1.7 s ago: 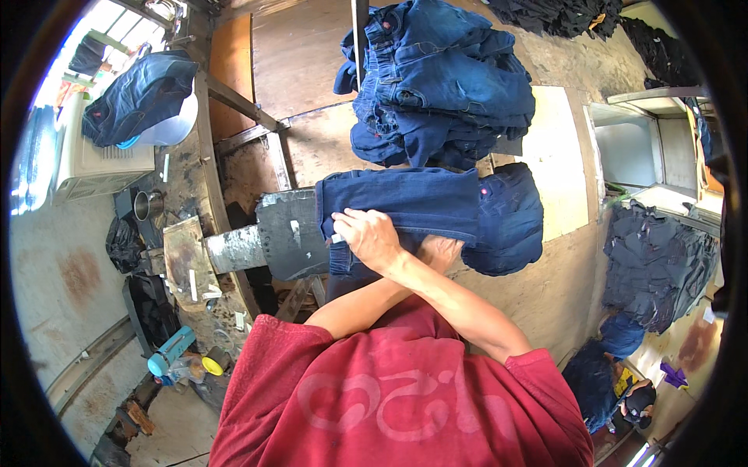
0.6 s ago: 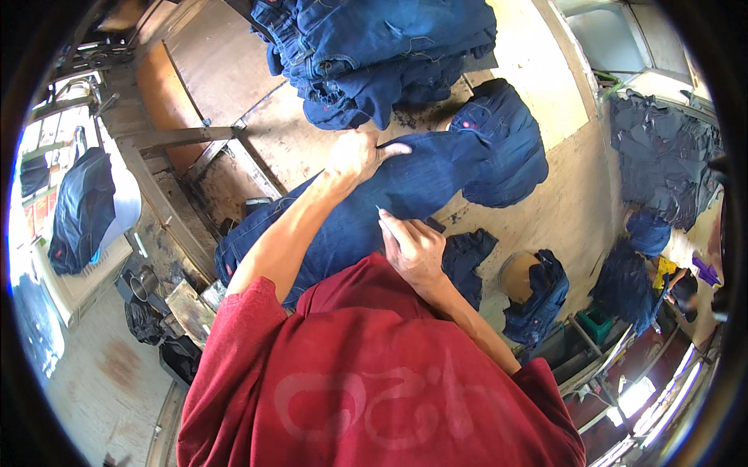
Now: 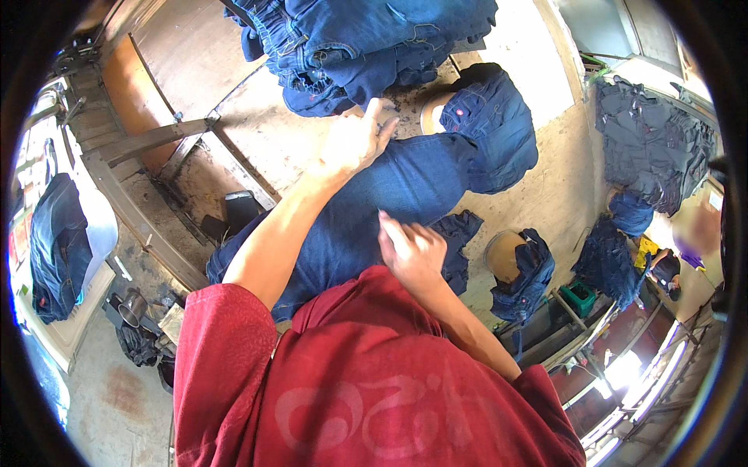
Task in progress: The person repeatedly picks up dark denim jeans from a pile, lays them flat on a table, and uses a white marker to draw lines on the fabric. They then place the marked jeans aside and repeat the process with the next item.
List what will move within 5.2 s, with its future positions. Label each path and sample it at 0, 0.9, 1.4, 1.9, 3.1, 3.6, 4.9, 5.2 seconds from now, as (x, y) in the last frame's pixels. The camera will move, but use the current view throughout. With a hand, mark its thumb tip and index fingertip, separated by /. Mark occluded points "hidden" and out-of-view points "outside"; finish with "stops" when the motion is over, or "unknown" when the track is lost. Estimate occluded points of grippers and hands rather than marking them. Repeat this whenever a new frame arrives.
dark blue denim jeans: (356, 210) (352, 217) (351, 217) (352, 216) (342, 226) (332, 219) stops
white marker: (383, 216) (380, 194) (382, 197) (388, 203) (499, 155) (307, 241) (312, 234) (314, 233)
left hand: (393, 126)/(381, 104) (394, 120)/(384, 105) (394, 118)/(384, 107) (392, 117)/(385, 106) (305, 222)/(281, 201) (301, 220)/(290, 206) (302, 213)/(293, 203) (302, 211)/(293, 202)
right hand: (386, 228)/(383, 218) (385, 207)/(382, 202) (387, 211)/(384, 205) (388, 209)/(388, 214) (484, 153)/(487, 158) (312, 248)/(308, 241) (315, 247)/(310, 234) (316, 245)/(312, 233)

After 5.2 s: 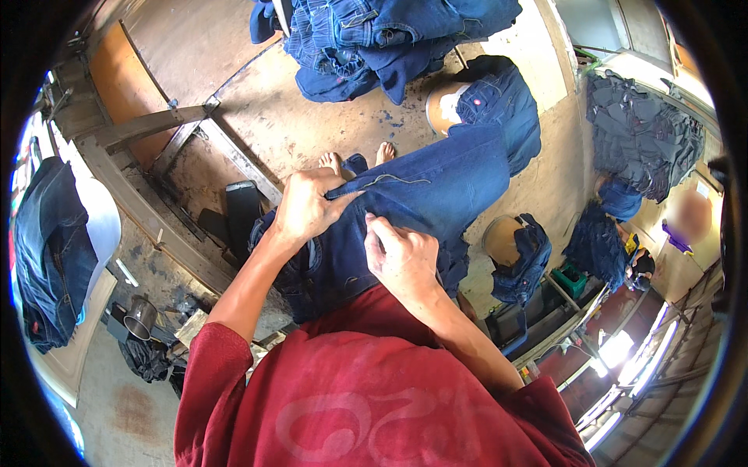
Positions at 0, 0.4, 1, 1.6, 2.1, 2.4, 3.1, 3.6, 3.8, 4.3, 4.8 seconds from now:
dark blue denim jeans: (392, 207) (392, 204) (391, 207) (393, 206) (395, 205) (394, 205) (394, 208) (391, 207) (380, 217) (383, 213) (400, 210)
white marker: (370, 217) (371, 215) (368, 228) (370, 225) (374, 225) (375, 222) (381, 227) (370, 230) (414, 226) (459, 230) (469, 252)
left hand: (354, 195)/(343, 185) (354, 195)/(344, 185) (352, 193)/(341, 184) (352, 190)/(342, 183) (351, 190)/(341, 183) (351, 190)/(342, 183) (351, 191)/(341, 184) (352, 190)/(341, 180) (323, 209)/(286, 182) (325, 291)/(315, 274) (365, 282)/(375, 268)
right hand: (372, 230)/(370, 217) (371, 231)/(369, 218) (371, 244)/(368, 231) (376, 239)/(372, 232) (377, 239)/(373, 231) (378, 240)/(375, 228) (382, 238)/(380, 231) (377, 240)/(373, 233) (412, 235)/(415, 224) (454, 234)/(454, 226) (473, 256)/(472, 251)

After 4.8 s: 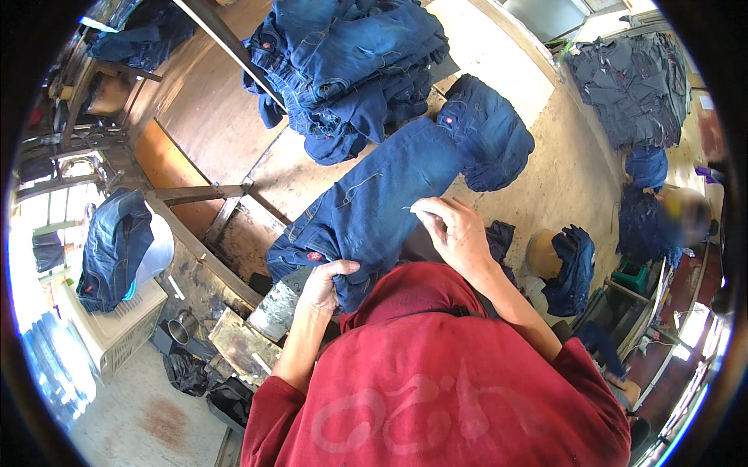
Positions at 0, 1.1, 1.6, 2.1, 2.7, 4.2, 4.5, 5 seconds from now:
white marker: (417, 210) (406, 228) (372, 250) (368, 249) (350, 252) (444, 170) (442, 171) (440, 175)
left hand: (350, 266)/(362, 258) (336, 283)/(342, 263) (338, 285)/(336, 260) (341, 285)/(336, 257) (340, 285)/(334, 256) (424, 189)/(407, 185) (414, 200)/(416, 203) (410, 206)/(412, 209)
right hand: (424, 214)/(419, 209) (415, 232)/(410, 227) (376, 252)/(380, 252) (366, 260)/(377, 262) (353, 247)/(366, 248) (429, 170)/(440, 179) (427, 176)/(438, 180) (427, 178)/(436, 182)

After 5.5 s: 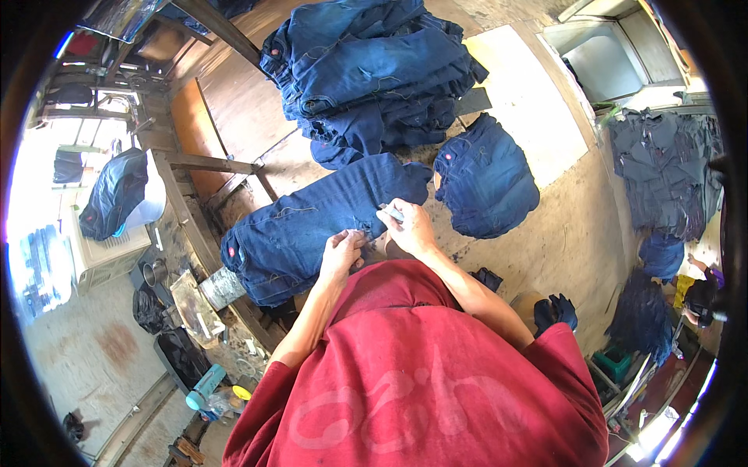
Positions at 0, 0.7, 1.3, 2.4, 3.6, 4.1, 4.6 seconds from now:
dark blue denim jeans: (321, 219) (313, 220) (332, 218) (368, 184) (321, 228) (320, 220) (321, 219)
white marker: (392, 212) (385, 207) (437, 172) (429, 264) (335, 238) (320, 214) (324, 216)
left hand: (358, 231)/(362, 231) (355, 251)/(348, 208) (261, 240)/(246, 227) (376, 202)/(381, 195) (348, 177)/(327, 185) (337, 154)/(329, 150) (336, 153)/(330, 148)
right hand: (381, 211)/(390, 214) (378, 212)/(390, 215) (427, 184)/(436, 188) (416, 244)/(422, 253) (336, 244)/(336, 233) (324, 229)/(320, 217) (328, 224)/(323, 218)

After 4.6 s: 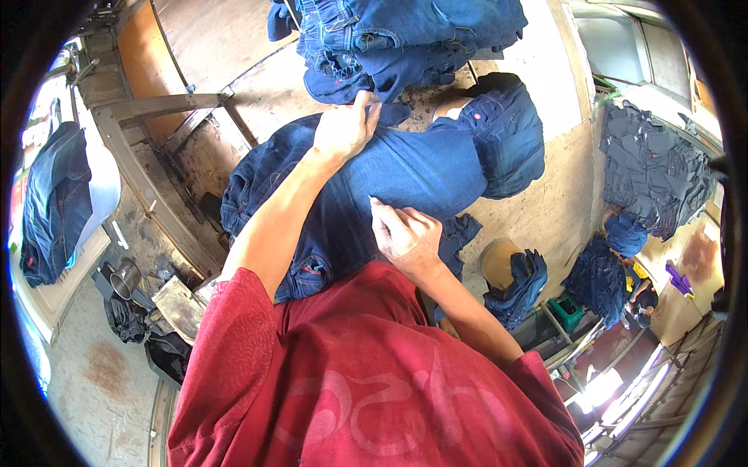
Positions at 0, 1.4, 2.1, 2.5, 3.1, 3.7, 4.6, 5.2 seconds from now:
dark blue denim jeans: (354, 193) (360, 197) (361, 198) (358, 193) (351, 179) (338, 178) stops
white marker: (375, 202) (385, 212) (388, 217) (408, 206) (411, 192) (434, 207) (439, 215) (527, 189)
left hand: (379, 107)/(371, 98) (378, 109)/(371, 100) (378, 109)/(370, 100) (379, 114)/(361, 100) (347, 232)/(342, 224) (399, 226)/(393, 229) (391, 258)/(384, 236) (387, 272)/(375, 213)
right hand: (380, 211)/(376, 206) (389, 225)/(386, 222) (389, 224)/(388, 220) (409, 215)/(413, 201) (407, 192)/(416, 191) (412, 214)/(416, 208) (427, 218)/(436, 218) (435, 219)/(444, 218)

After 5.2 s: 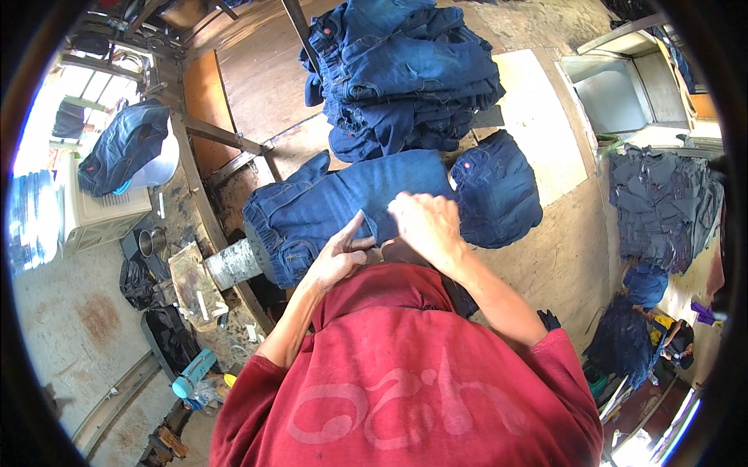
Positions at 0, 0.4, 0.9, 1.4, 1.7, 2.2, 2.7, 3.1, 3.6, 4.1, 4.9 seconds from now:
dark blue denim jeans: (342, 207) (339, 211) (473, 178) (439, 32) (414, 57) stops
dark blue denim jeans: (498, 188) (498, 188) (498, 188) (498, 188) (498, 188) (496, 193) (503, 222) (521, 226) (520, 182) (391, 203) (372, 203)
white marker: (499, 202) (538, 201) (570, 200) (604, 134) (494, 211) (495, 244) (524, 249) (543, 266) (526, 223) (359, 281) hidden
left hand: (362, 257)/(358, 212) (254, 214)/(238, 221) (422, 119)/(423, 122) outside (244, 119)/(233, 112) (467, 248)/(477, 241) (465, 231)/(459, 241) (497, 197)/(502, 206) (516, 181)/(518, 185) (299, 172)/(319, 167) (431, 230)/(433, 192)
right hand: (398, 203)/(407, 207) (450, 184)/(445, 195) (586, 179)/(583, 181) (594, 126)/(584, 127) (482, 206)/(495, 214) (485, 234)/(490, 243) (518, 242)/(518, 244) (536, 258)/(537, 259) (505, 213)/(531, 213) (347, 286)/(364, 273) (522, 157)/(518, 158)

